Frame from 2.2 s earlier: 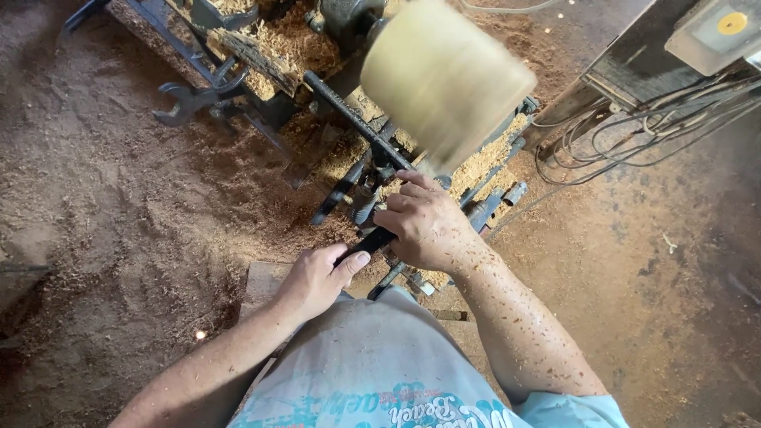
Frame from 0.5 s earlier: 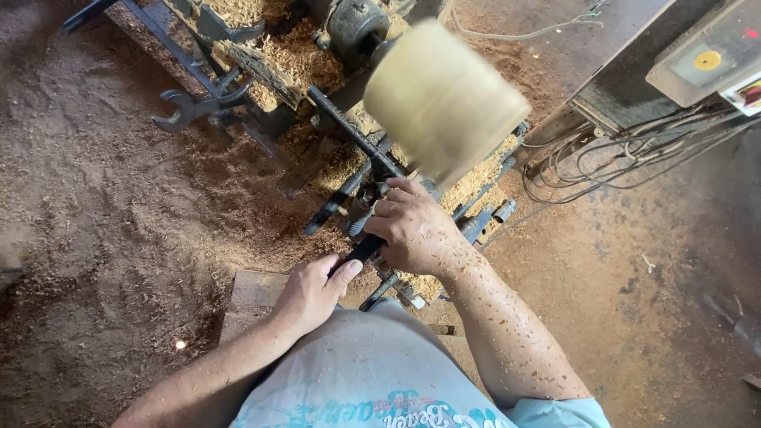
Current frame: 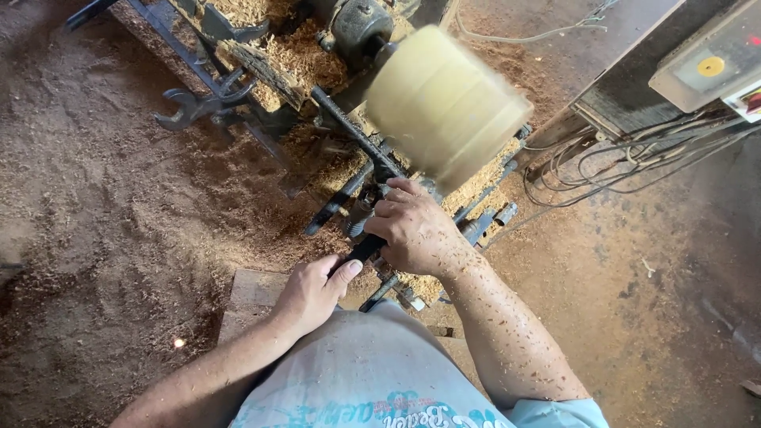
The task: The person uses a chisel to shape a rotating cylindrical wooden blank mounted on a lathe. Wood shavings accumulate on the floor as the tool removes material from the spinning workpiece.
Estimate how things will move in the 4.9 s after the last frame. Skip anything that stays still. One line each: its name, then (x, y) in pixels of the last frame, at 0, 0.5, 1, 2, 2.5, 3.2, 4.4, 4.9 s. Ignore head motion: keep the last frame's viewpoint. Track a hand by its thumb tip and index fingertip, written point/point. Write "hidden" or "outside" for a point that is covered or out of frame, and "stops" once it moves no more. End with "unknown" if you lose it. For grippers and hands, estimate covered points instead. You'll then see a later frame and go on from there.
black-handled woodturning chisel: (372, 243) (371, 242) (368, 239) (359, 229) (356, 226) (353, 222) (336, 202) (329, 188)
left hand: (355, 264)/(342, 295) (354, 262)/(341, 294) (352, 258)/(341, 288) (343, 249)/(332, 285) (340, 247)/(329, 282) (337, 246)/(328, 278) (315, 227)/(315, 258) (300, 214)/(301, 247)
right hand: (381, 251)/(377, 234) (380, 250)/(374, 232) (379, 245)/(374, 230) (369, 236)/(362, 219) (368, 233)/(359, 216) (365, 232)/(356, 212) (344, 211)/(336, 194) (342, 192)/(331, 180)

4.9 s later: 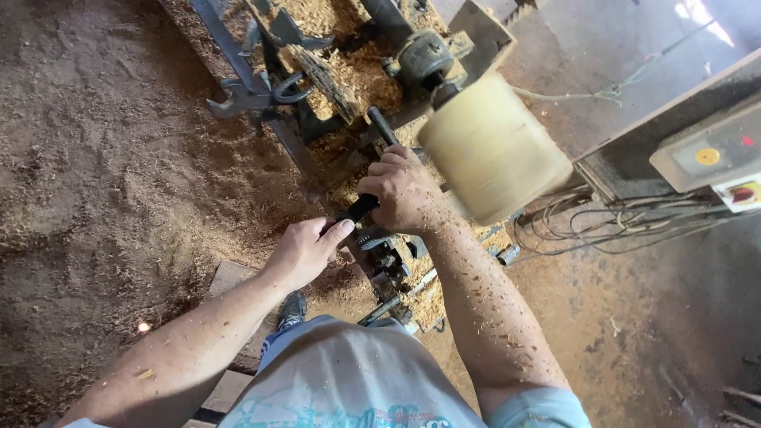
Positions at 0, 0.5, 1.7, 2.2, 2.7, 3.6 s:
black-handled woodturning chisel: (366, 202) (353, 200) (350, 176) (370, 142) (377, 138) (367, 148)
left hand: (345, 223)/(335, 254) (329, 223)/(319, 245) (323, 199)/(316, 204) (361, 145)/(355, 149) (345, 164)/(347, 158) (268, 285)/(272, 283)
right hand: (375, 207)/(368, 194) (358, 205)/(343, 188) unknown

